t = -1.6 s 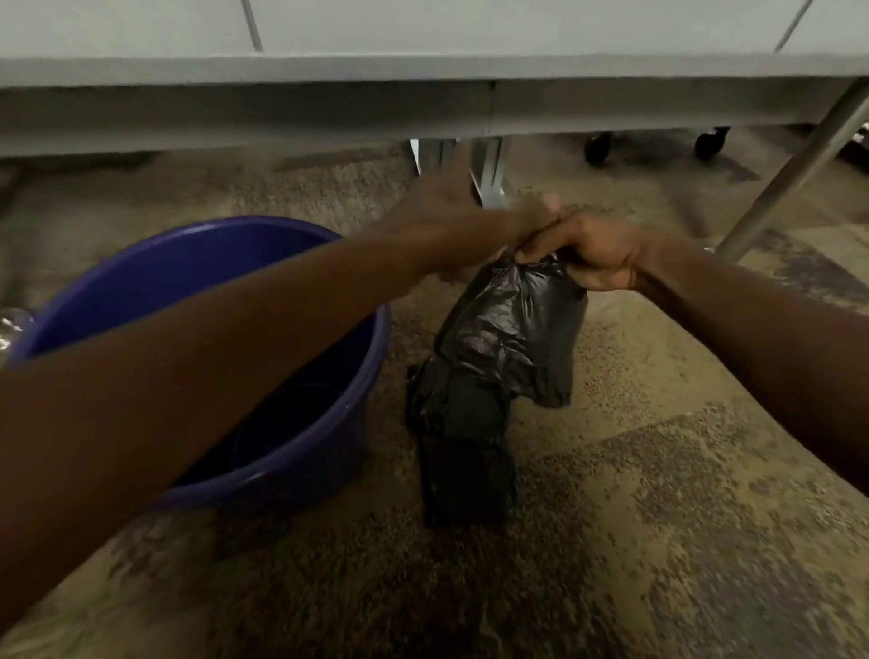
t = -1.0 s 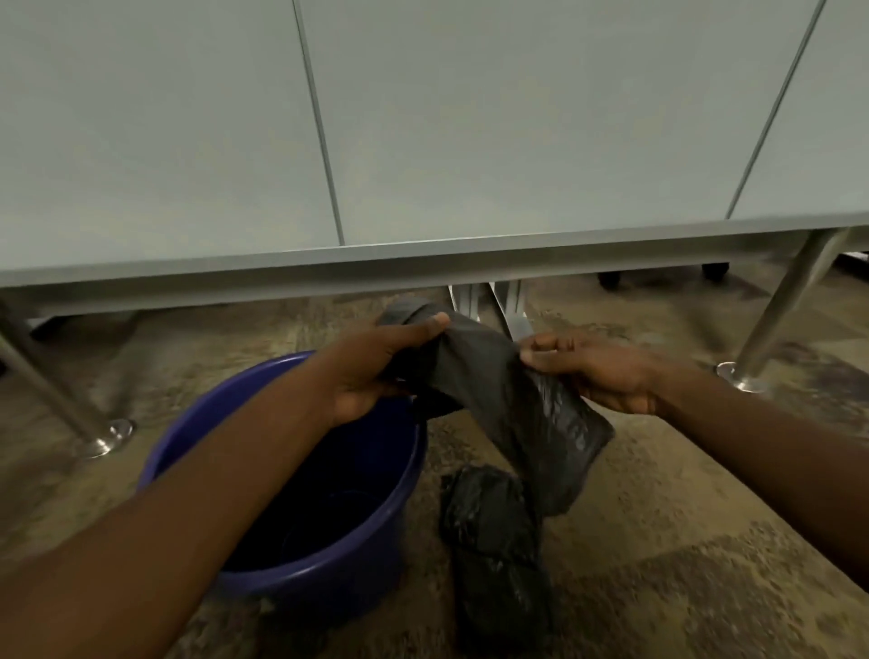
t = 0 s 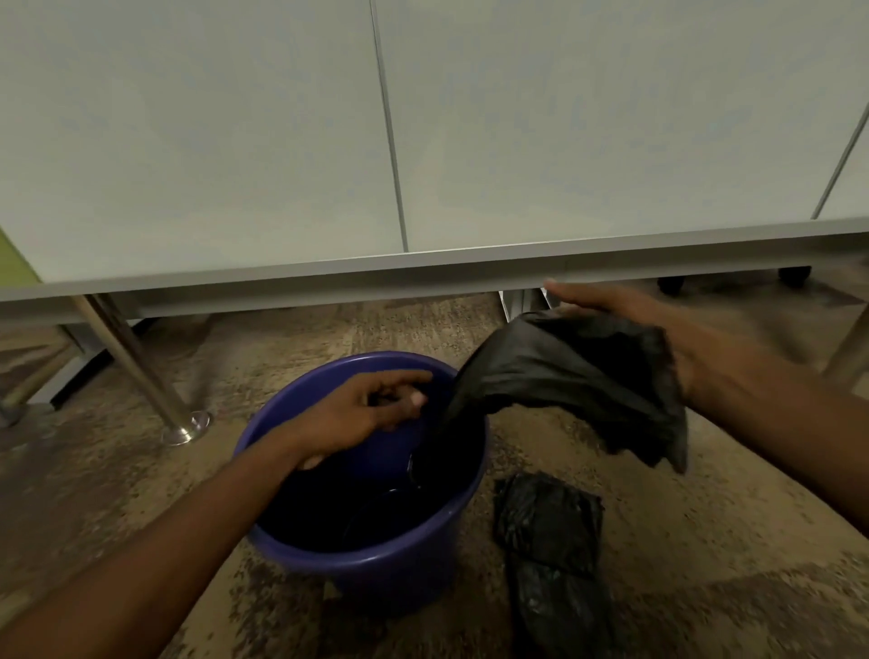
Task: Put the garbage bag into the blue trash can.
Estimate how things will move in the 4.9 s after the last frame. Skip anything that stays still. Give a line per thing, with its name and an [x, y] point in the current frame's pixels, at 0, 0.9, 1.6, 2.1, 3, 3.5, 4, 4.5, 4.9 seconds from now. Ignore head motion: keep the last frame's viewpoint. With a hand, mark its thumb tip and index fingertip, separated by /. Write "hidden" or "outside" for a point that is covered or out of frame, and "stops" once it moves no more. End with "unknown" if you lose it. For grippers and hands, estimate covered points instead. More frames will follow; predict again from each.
black garbage bag: [570, 380] [409, 401] [371, 392] [365, 428] [378, 404] [374, 406] [374, 412] [370, 417] [371, 424]
left hand: [421, 407]/[433, 375] [374, 424]/[408, 367] [259, 376]/[282, 372] [296, 411]/[310, 393] [295, 368]/[314, 354] [296, 377]/[301, 400] [284, 440]/[294, 382] [313, 439]/[319, 359] [333, 485]/[341, 465]
right hand: [543, 290]/[526, 335] [408, 370]/[411, 359] [441, 370]/[420, 321] [420, 395]/[381, 382] [426, 354]/[398, 342] [425, 368]/[417, 351] [439, 413]/[435, 353] [453, 410]/[446, 358] [471, 454]/[464, 449]

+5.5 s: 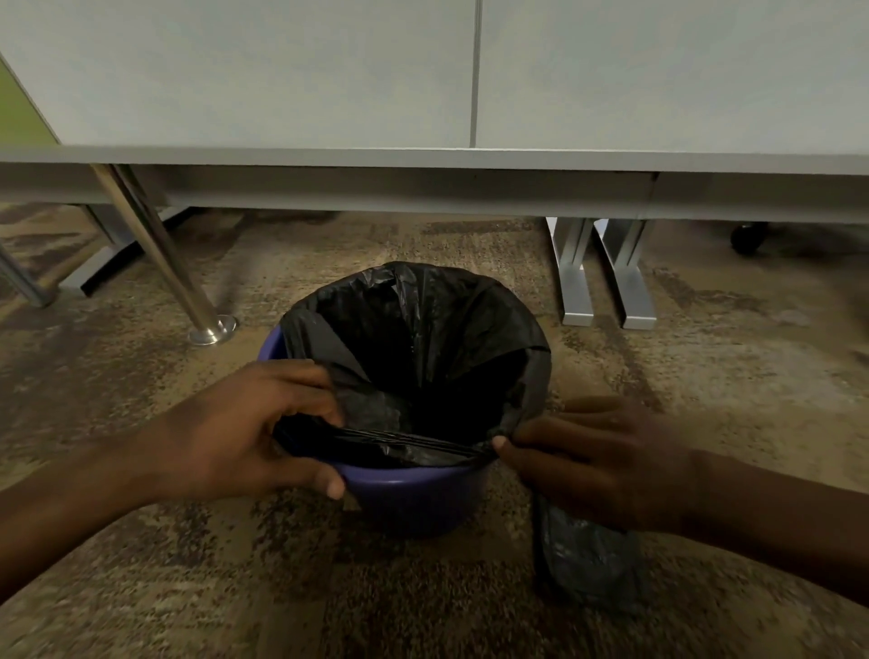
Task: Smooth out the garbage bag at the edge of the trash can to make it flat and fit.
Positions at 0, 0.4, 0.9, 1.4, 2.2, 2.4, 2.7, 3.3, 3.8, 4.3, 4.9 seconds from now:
black garbage bag: [418, 364] [419, 372] [415, 375] [417, 373] [418, 372] [417, 373] [412, 373] [413, 372] [419, 365] [393, 360] [398, 373]
left hand: [340, 496]/[345, 447] [343, 491]/[338, 453] [311, 484]/[304, 477] [303, 482]/[296, 472] [288, 361]/[287, 374] [269, 368]/[269, 376] [251, 393]/[261, 394] [278, 422]/[302, 407] [286, 429]/[311, 419] [392, 448]/[413, 419] [415, 498]/[439, 456]
right hand: [523, 449]/[505, 438] [508, 475]/[490, 470] [457, 460]/[426, 451] [459, 470]/[424, 451] [463, 474]/[428, 456] [461, 470]/[427, 450] [460, 465]/[426, 447] [412, 504]/[396, 442] [349, 522]/[304, 464] [420, 388]/[401, 380] [456, 398]/[414, 369]

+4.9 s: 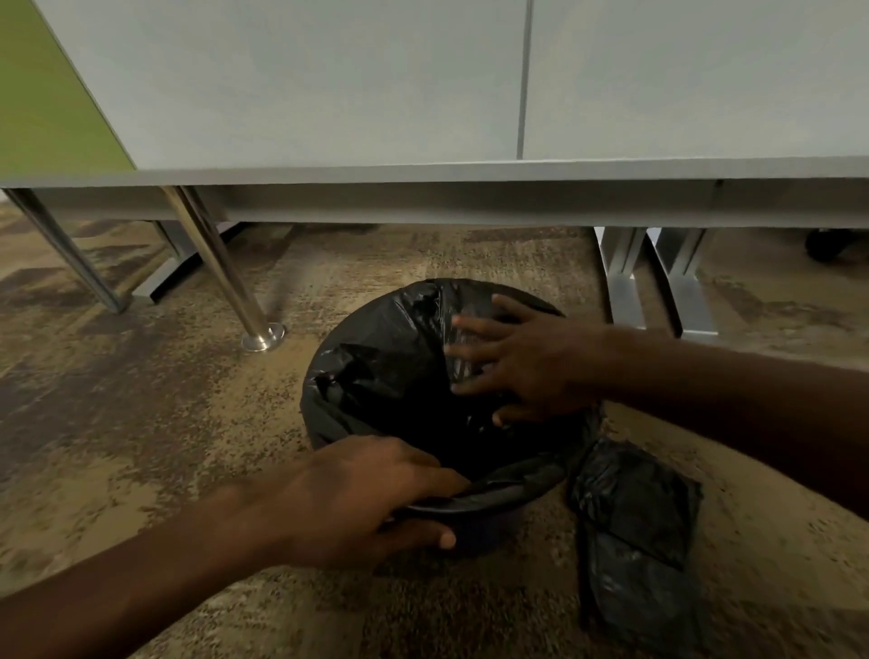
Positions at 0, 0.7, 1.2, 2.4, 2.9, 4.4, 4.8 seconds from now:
black garbage bag: [441, 394] [460, 384] [457, 394] [464, 400] [451, 404] [181, 318] [159, 283]
blue plastic trash can: [451, 419] [461, 389] [459, 393] [460, 396] [447, 402] [184, 368] [168, 332]
left hand: [459, 530]/[483, 484] [329, 366]/[327, 336] [303, 377]/[308, 359] [310, 379]/[308, 354] [305, 383]/[308, 359] [25, 284]/[38, 289] [22, 323]/[30, 300]
right hand: [499, 419]/[456, 387] [567, 292]/[552, 316] [565, 322]/[556, 302] [472, 334]/[470, 249] [497, 402]/[447, 313] [317, 286]/[310, 290] [272, 254]/[262, 251]

